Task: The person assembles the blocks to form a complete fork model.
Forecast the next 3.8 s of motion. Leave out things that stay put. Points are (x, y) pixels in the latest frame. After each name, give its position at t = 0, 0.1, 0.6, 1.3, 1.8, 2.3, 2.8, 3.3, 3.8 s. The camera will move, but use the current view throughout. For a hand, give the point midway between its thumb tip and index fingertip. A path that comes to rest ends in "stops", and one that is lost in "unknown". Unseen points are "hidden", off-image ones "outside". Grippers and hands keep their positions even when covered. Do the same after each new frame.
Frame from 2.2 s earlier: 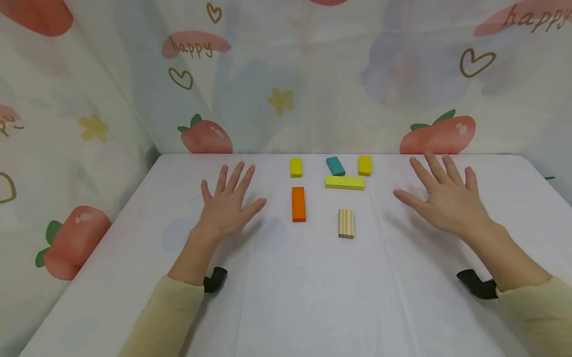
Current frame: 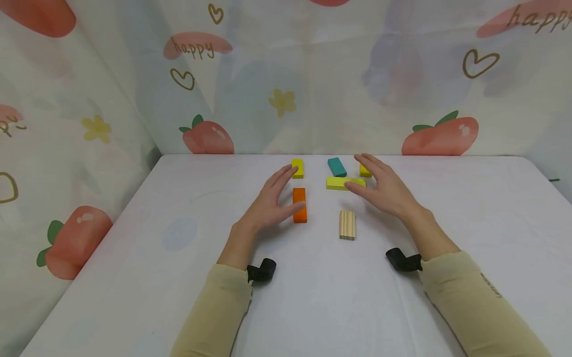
left hand: (311, 184) (311, 186) (312, 195) (313, 206) (312, 210) (313, 209) (313, 209) (316, 209) (324, 208)
right hand: (360, 170) (360, 171) (357, 177) (358, 182) (361, 185) (361, 186) (362, 184) stops

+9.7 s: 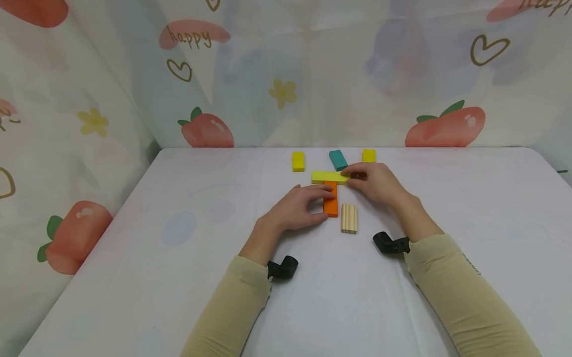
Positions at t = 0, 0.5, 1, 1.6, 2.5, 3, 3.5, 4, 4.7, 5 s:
right hand: (355, 179) (355, 178) (357, 172) (358, 169) (361, 190) (358, 206) (358, 219) (358, 222) (361, 217) (360, 216)

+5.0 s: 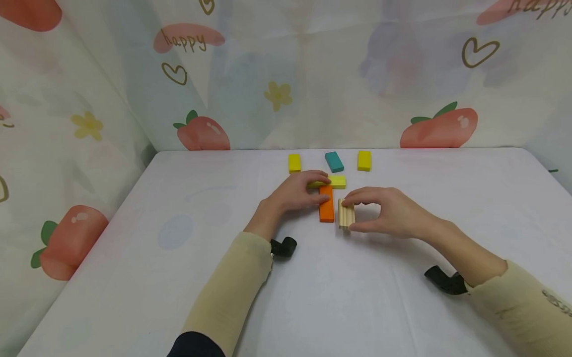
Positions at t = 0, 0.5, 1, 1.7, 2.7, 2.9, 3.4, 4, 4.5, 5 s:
striped natural wood block: (347, 213) (338, 220) (332, 232) (330, 241) stops
right hand: (356, 217) (347, 224) (341, 235) (340, 244) (342, 232) (341, 232) (339, 238) (340, 246) stops

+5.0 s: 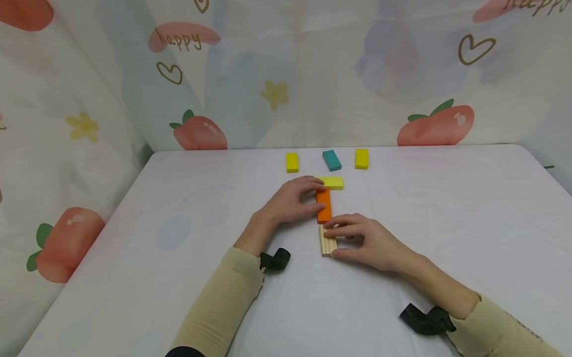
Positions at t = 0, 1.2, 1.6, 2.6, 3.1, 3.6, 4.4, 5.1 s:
right hand: (338, 246) (336, 244) (336, 244) (336, 242) (339, 226) (346, 202) (360, 152) (362, 142)

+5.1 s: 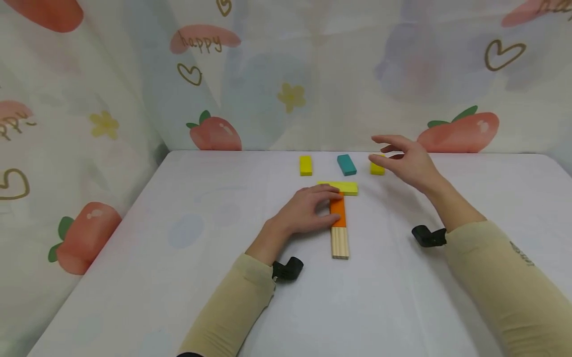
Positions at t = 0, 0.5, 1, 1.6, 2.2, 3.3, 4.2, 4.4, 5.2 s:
short yellow block: (377, 166) (377, 166) (377, 166) (377, 165) (376, 164) (365, 165) (359, 171) stops
right hand: (380, 147) (380, 149) (382, 157) (384, 165) (384, 164) (374, 167) (368, 172) stops

